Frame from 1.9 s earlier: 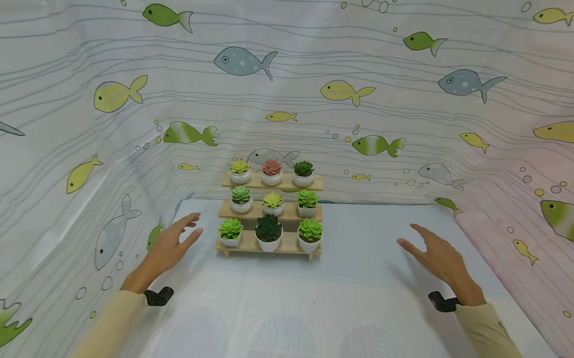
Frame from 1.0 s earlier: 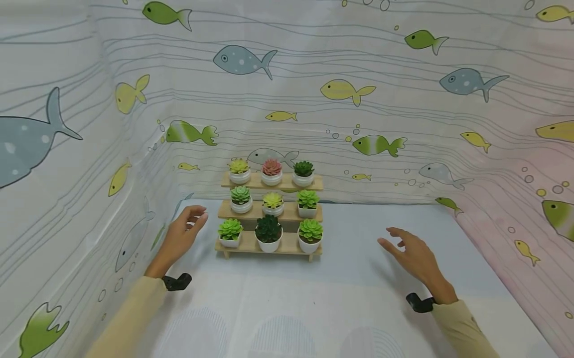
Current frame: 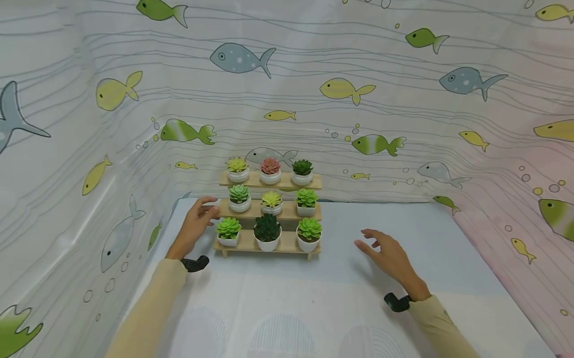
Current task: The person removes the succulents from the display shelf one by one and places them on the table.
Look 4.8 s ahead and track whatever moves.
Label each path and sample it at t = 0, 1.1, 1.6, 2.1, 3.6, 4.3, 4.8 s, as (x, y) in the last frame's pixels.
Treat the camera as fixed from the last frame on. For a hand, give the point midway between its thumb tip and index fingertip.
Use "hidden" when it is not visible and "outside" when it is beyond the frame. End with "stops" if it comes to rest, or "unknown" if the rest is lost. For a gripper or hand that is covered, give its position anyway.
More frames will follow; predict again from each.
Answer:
right hand: (355, 238) (334, 235) (319, 233) (309, 233) (302, 233) (305, 234) (314, 231)

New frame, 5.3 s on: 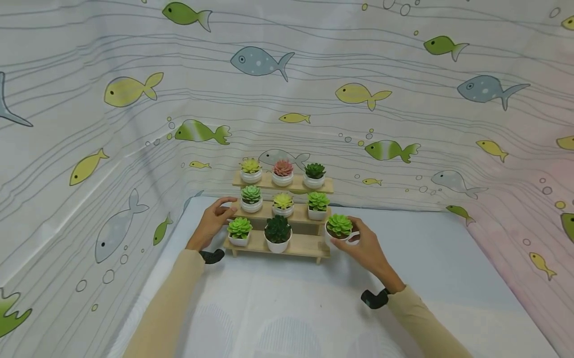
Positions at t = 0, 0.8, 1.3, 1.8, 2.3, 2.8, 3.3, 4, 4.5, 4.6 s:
light green succulent in round white pot: (339, 231) (357, 222) (364, 219) (368, 215) (370, 214) (368, 214) (366, 216) stops
right hand: (333, 229) (351, 223) (359, 220) (363, 214) stops

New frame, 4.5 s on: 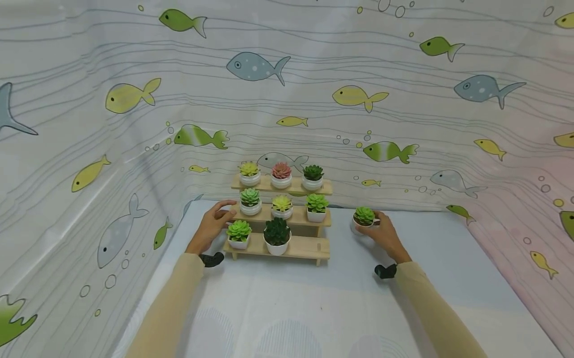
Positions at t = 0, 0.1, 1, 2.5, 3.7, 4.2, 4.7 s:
right hand: (361, 219) (361, 216) (340, 211) (313, 229) (278, 238) stops

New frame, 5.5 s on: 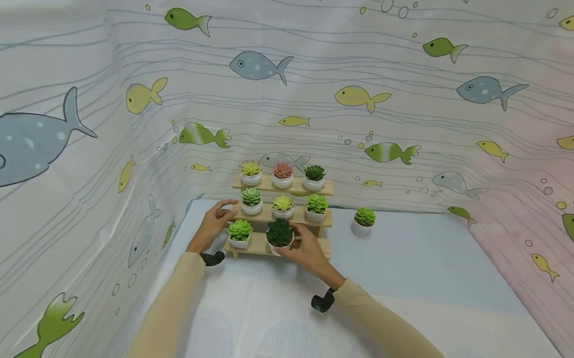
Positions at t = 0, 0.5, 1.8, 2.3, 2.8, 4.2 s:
dark green succulent in large round white pot: (280, 237) (286, 237) (311, 234) (325, 233) (340, 230) (380, 222)
right hand: (275, 237) (282, 237) (308, 233) (321, 233) (338, 230) (379, 222)

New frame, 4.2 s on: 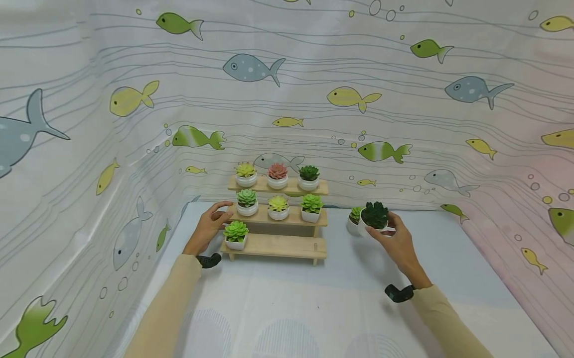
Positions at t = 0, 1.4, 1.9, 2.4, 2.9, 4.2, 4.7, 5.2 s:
dark green succulent in large round white pot: (374, 220) (393, 217) (395, 220) stops
right hand: (373, 220) (393, 218) (396, 220) (395, 219) (395, 221) (397, 223) (403, 212) (393, 204)

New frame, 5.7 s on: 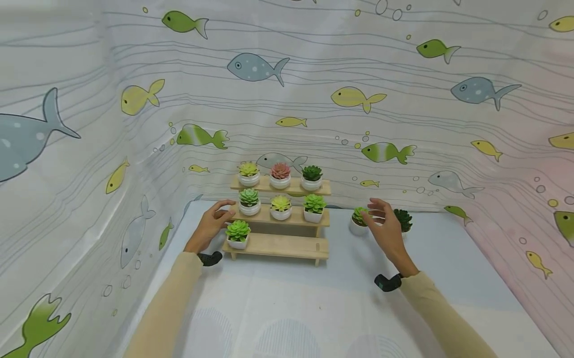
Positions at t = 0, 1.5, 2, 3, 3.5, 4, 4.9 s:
right hand: (362, 206) (310, 221) (293, 229) (258, 236) (250, 238) (245, 236) (239, 236)

